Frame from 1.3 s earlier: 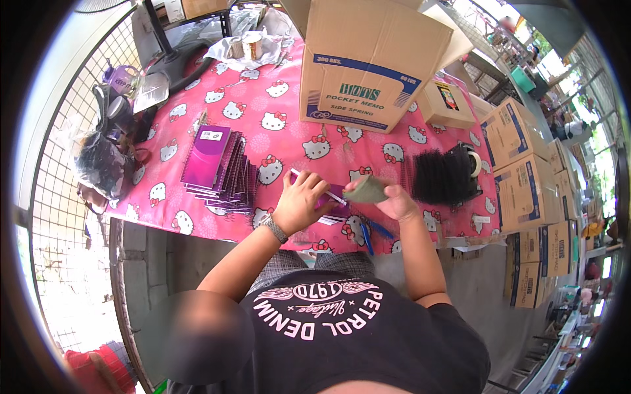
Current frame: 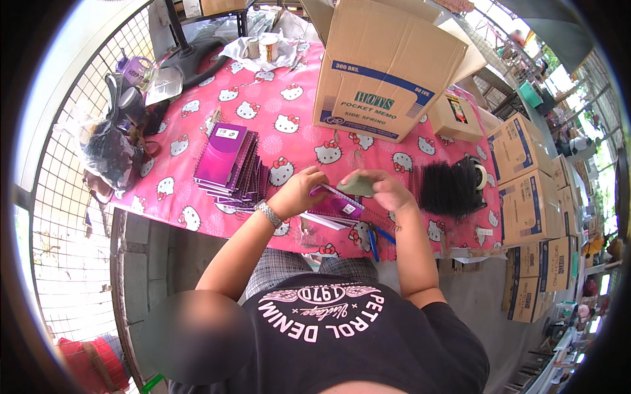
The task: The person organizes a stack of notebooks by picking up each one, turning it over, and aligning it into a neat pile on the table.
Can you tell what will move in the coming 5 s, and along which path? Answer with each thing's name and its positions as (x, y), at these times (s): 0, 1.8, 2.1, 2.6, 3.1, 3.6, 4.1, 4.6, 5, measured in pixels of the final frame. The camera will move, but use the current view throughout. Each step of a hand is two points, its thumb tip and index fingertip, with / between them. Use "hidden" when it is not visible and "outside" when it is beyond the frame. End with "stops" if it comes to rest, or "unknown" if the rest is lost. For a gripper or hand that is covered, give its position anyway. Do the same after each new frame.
gray-green stone: (359, 185) (376, 179) stops
blue-handled pliers: (376, 235) (330, 211) (333, 226) (444, 236) stops
purple spiral notebook: (337, 202) (340, 186) (339, 181) (215, 164) (221, 152) stops
left hand: (324, 195)/(325, 185) (316, 192)/(315, 184) (314, 192)/(315, 184) (235, 127)/(240, 119) (320, 225)/(333, 214) (322, 198)/(327, 187) (332, 206)/(334, 194) (334, 208)/(336, 197) (337, 212)/(343, 200)
right hand: (364, 187)/(345, 180) (325, 217)/(333, 194) (329, 217)/(322, 209) (382, 211)/(389, 202) (414, 188)/(417, 186) (360, 204)/(359, 187) (341, 221)/(339, 203) (351, 207)/(348, 196) (349, 214)/(353, 197)

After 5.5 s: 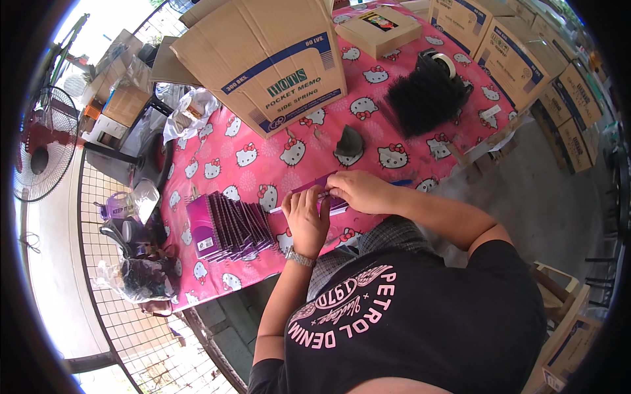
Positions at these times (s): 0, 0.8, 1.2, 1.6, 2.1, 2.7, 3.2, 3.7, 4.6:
gray-green stone: (349, 142) (337, 174) (331, 176) (319, 176) (314, 178) (356, 146) stops
blue-handled pliers: (401, 183) (401, 183) (401, 183) (401, 183) (401, 183) (401, 183) (351, 211) (301, 212) (392, 185)
purple spiral notebook: (314, 194) (320, 195) (319, 196) (317, 195) (317, 196) (318, 188) (315, 187) (312, 183) (198, 223)
left hand: (326, 200)/(319, 187) (326, 203)/(314, 194) (306, 207)/(298, 196) (305, 203)/(299, 193) (306, 202)/(299, 194) (296, 196)/(291, 189) (291, 198)/(283, 191) (292, 201)/(292, 196) (187, 246)/(180, 242)
right hand: (336, 200)/(330, 185) (342, 188)/(327, 182) (333, 186)/(315, 180) (330, 184)/(313, 180) (323, 180)/(305, 184) (353, 156)/(350, 133) (353, 214)/(349, 192) (314, 217)/(306, 199) (386, 127)/(390, 121)

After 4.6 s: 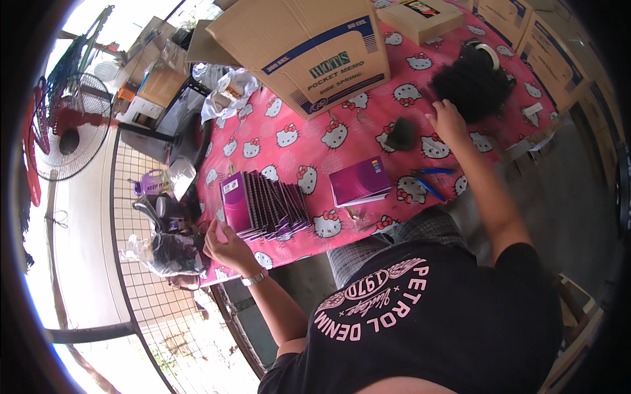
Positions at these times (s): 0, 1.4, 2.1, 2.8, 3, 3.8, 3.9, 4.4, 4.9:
gray-green stone: (401, 134) (401, 134) (395, 139) (383, 156) (372, 165) (374, 137) (393, 128) (400, 126) (400, 126)
blue-handled pliers: (429, 180) (429, 180) (429, 180) (429, 180) (429, 180) (429, 180) (429, 180) (412, 189) (344, 195)
purple spiral notebook: (360, 180) (361, 179) (360, 176) (359, 179) (359, 179) (355, 176) (357, 174) (357, 175) (354, 165)
left hand: (222, 223)/(215, 219) (362, 178)/(358, 167) (368, 182)/(361, 169) (366, 183)/(354, 169) (366, 183)/(355, 167) (343, 179)/(336, 171) (341, 176)/(336, 169) (333, 175)/(328, 170) (332, 181)/(329, 177)
right hand: (429, 115)/(434, 109) (384, 176)/(375, 167) (396, 149)/(397, 131) (386, 175)/(375, 161) (383, 175)/(370, 164) (376, 150)/(374, 133) (392, 144)/(390, 122) (409, 201)/(409, 178) (352, 202)/(345, 180)

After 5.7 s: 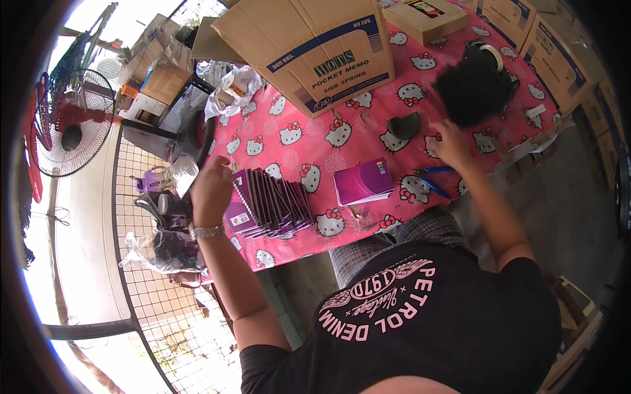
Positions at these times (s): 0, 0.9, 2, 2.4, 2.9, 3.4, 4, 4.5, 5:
gray-green stone: (404, 125) (404, 125) (404, 125) (404, 125) (382, 146) (386, 165) (371, 160) (362, 163) (377, 128)
left hand: (224, 169)/(225, 166) (354, 192)/(360, 181) (364, 179)/(360, 172) (374, 185)/(371, 172) (368, 185)/(360, 174) (374, 186)/(361, 170) (351, 184)/(344, 169) stops
right hand: (429, 140)/(433, 125) (400, 160)/(392, 151) (391, 174)/(382, 170) (383, 178)/(378, 163) (389, 151)/(371, 143) (394, 176)/(376, 169) (378, 170)/(360, 164) (370, 176)/(353, 166) (376, 143)/(377, 121)

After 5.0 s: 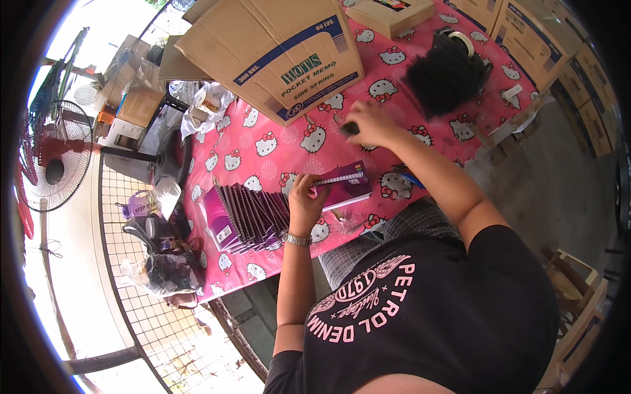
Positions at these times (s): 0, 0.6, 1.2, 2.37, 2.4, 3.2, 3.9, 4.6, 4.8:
gray-green stone: (350, 129) (378, 122) stops
blue-handled pliers: (411, 178) (407, 183) (340, 199) (410, 163) stops
purple spiral notebook: (339, 180) (340, 175) (342, 171) (218, 211) (216, 211) (222, 210) (207, 195) hidden hidden
stack of purple notebooks: hidden hidden hidden hidden hidden (230, 211) (211, 201) (344, 162) (346, 167)
left hand: (327, 185)/(320, 178) (319, 182)/(313, 179) (323, 188)/(320, 181) (215, 235)/(207, 234) (215, 235)/(206, 234) (196, 199)/(221, 194) (200, 193)/(208, 186) (356, 192)/(328, 150) (361, 198)/(327, 153)
right hand: (352, 144)/(350, 122) (406, 192)/(407, 167) (347, 210)/(339, 181) (409, 122)/(414, 112) (410, 110)/(416, 102) (233, 193)/(247, 191) (209, 203)/(223, 172) (360, 195)/(356, 128) (363, 200)/(358, 133)

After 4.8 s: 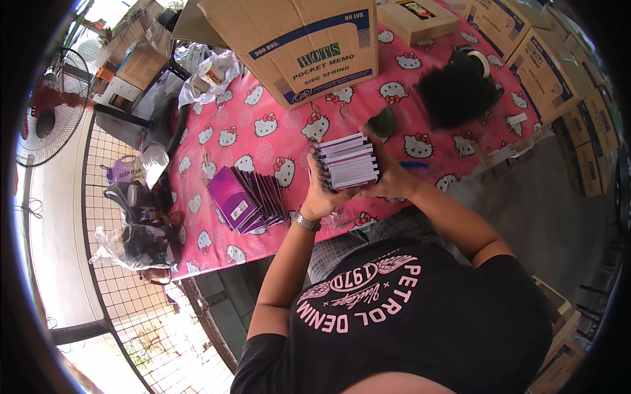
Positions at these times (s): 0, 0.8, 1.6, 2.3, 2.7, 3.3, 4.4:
stack of purple notebooks: (347, 162) (352, 166) (217, 247) (219, 236) (211, 241) stops
stack of purple notebooks: (238, 198) (238, 198) (238, 198) (238, 198) (233, 202) (233, 191) (347, 163)
left hand: (355, 194)/(327, 145) (362, 200)/(335, 149) (214, 243)/(216, 233) (233, 238)/(199, 223) (216, 219)/(219, 209) (229, 183)/(236, 185) (364, 192)/(318, 141)
right hand: (358, 197)/(363, 129) (366, 197)/(370, 126) (321, 156)/(316, 107) (269, 187)/(267, 163) (245, 194)/(251, 189) (243, 191)/(247, 194) (359, 198)/(366, 131)

